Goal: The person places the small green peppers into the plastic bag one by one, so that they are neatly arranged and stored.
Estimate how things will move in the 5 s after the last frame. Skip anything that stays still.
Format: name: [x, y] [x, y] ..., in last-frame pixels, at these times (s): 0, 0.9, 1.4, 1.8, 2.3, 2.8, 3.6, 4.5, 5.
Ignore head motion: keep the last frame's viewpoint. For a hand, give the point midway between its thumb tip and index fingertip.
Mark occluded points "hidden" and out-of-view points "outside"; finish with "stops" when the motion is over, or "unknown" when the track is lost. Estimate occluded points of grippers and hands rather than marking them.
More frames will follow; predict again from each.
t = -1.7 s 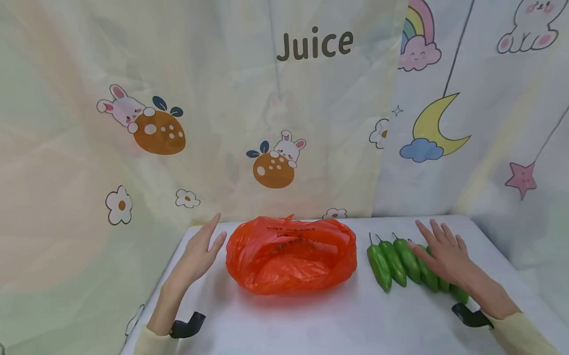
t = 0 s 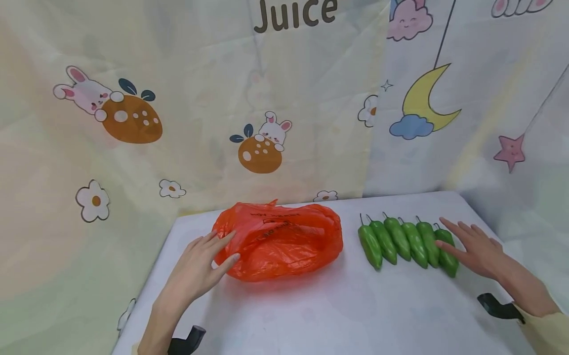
small green pepper: [446, 251] [446, 251] [446, 251] [447, 250] [450, 253] [448, 249] [447, 234] [406, 211] [369, 200]
right hand: [444, 232] [444, 244] [444, 254] [443, 254] [443, 251] [447, 248] [445, 235] [407, 216] [369, 209]

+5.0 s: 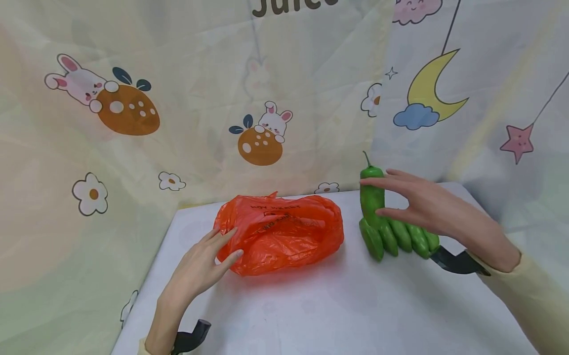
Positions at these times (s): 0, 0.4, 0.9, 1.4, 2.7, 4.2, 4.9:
small green pepper: [373, 196] [325, 202] [288, 214] [272, 234] stops
right hand: [372, 203] [324, 208] [286, 221] [269, 239] [270, 245] [396, 182] [423, 218]

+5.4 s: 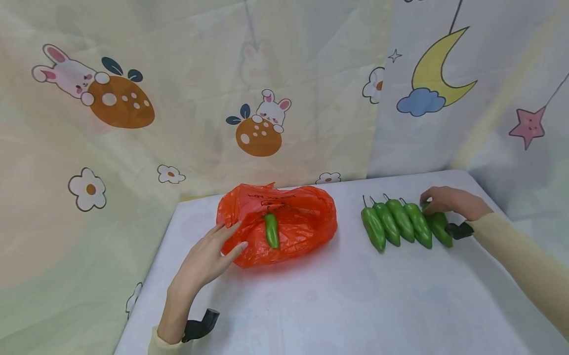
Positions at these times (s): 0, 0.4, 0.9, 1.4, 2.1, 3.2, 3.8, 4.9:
small green pepper: [438, 224] [440, 224] [440, 215] [435, 199] [402, 182] [319, 178] [285, 205] [289, 228]
right hand: [431, 210] [433, 209] [431, 200] [423, 185] [386, 168] [302, 168] [267, 195] [283, 216]

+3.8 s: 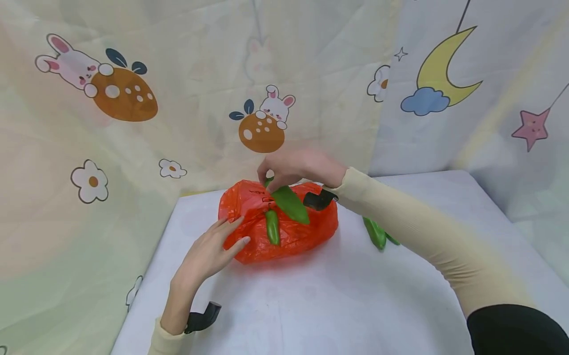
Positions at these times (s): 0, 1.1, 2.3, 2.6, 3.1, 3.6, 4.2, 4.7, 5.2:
small green pepper: [288, 202] [291, 225] stops
right hand: [270, 192] [285, 213] unknown

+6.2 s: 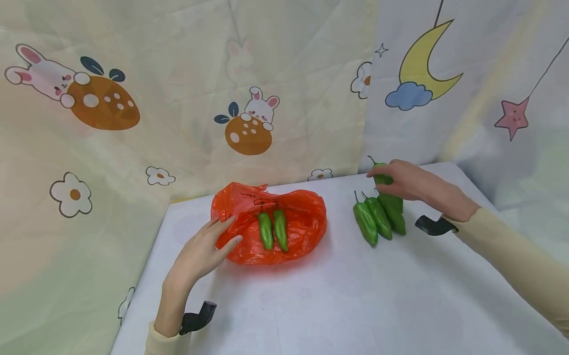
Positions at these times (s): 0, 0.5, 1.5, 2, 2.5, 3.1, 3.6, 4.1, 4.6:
small green pepper: [388, 188] [362, 179] [288, 225] [289, 226] [292, 225] [295, 226] stops
right hand: [376, 184] [349, 178] [274, 218] [280, 222] [288, 222] [293, 228] [292, 228] [284, 222] [276, 211]

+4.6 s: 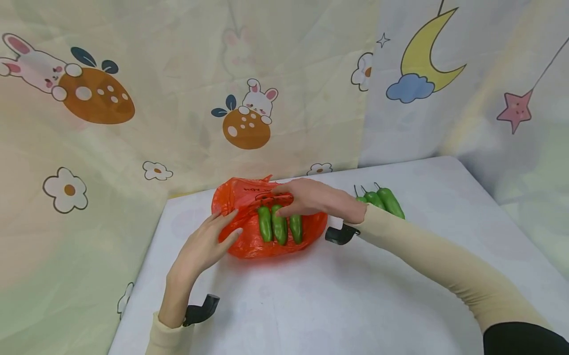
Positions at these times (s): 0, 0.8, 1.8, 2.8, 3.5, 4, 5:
small green pepper: [391, 204] [391, 204] [391, 204] [395, 208] [400, 201] [399, 198] [372, 189]
right hand: [275, 206] [313, 190] [374, 200] [388, 202] [392, 199] [389, 193] [359, 187]

